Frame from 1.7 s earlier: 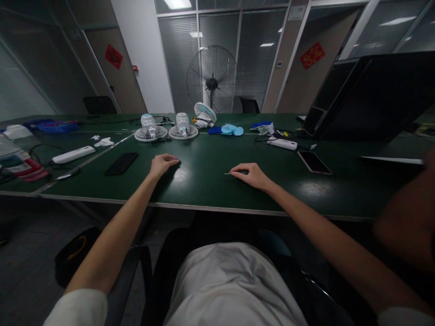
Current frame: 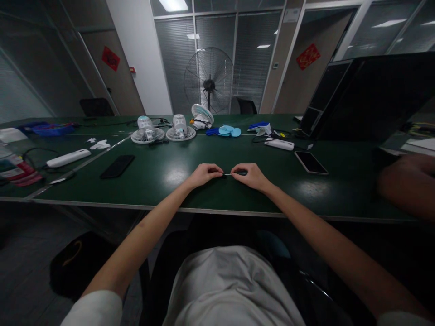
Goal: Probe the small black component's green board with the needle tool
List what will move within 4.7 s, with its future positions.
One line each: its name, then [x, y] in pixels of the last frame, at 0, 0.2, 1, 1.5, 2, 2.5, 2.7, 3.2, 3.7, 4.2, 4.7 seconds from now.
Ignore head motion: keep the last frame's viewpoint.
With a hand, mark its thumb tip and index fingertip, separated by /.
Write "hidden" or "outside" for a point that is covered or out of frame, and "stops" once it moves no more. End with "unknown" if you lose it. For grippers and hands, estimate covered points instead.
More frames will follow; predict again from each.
small round black component: [223, 175] [221, 173] [210, 175] [163, 166] stops
left hand: [222, 175]/[223, 174] [222, 176]/[222, 172] [207, 178]/[210, 175] [164, 167]/[162, 165] [154, 164]/[152, 166] [153, 158]/[152, 158] [154, 159]/[152, 158] [157, 160]/[155, 159] [163, 165]/[162, 164] stops

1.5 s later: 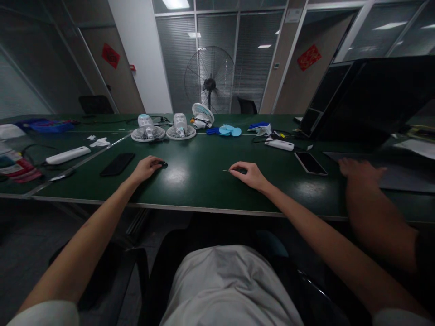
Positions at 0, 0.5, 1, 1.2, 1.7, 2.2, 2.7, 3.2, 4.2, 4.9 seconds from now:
small round black component: [164, 165] [163, 165] [163, 165] [163, 165] [163, 165] [163, 165] [164, 165] [165, 165] [221, 175] [222, 174]
left hand: [165, 166]/[163, 164] [154, 163]/[152, 164] [154, 157]/[152, 157] [154, 157]/[153, 156] [157, 159]/[155, 158] [164, 164]/[163, 162] [164, 165]/[162, 163] [167, 164]/[164, 162] [221, 176]/[220, 173] [221, 177]/[221, 174]

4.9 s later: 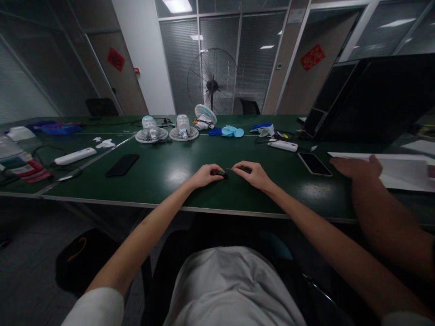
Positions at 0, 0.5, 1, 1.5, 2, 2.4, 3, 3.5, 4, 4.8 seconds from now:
small round black component: [224, 175] [224, 174] [216, 171] [154, 162] [156, 162] stops
left hand: [224, 178]/[223, 174] [223, 177]/[224, 174] [215, 173]/[214, 170] [155, 164]/[152, 161] [154, 163]/[154, 162] [152, 159]/[153, 158] [154, 161]/[156, 159] [157, 163]/[157, 162] [159, 167]/[157, 167] [159, 165]/[158, 162]

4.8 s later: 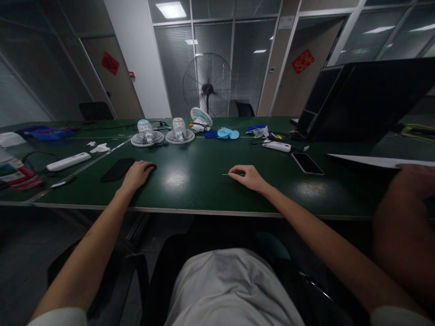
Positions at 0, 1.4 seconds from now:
left hand: [155, 169]/[154, 166] [144, 162]/[143, 163]

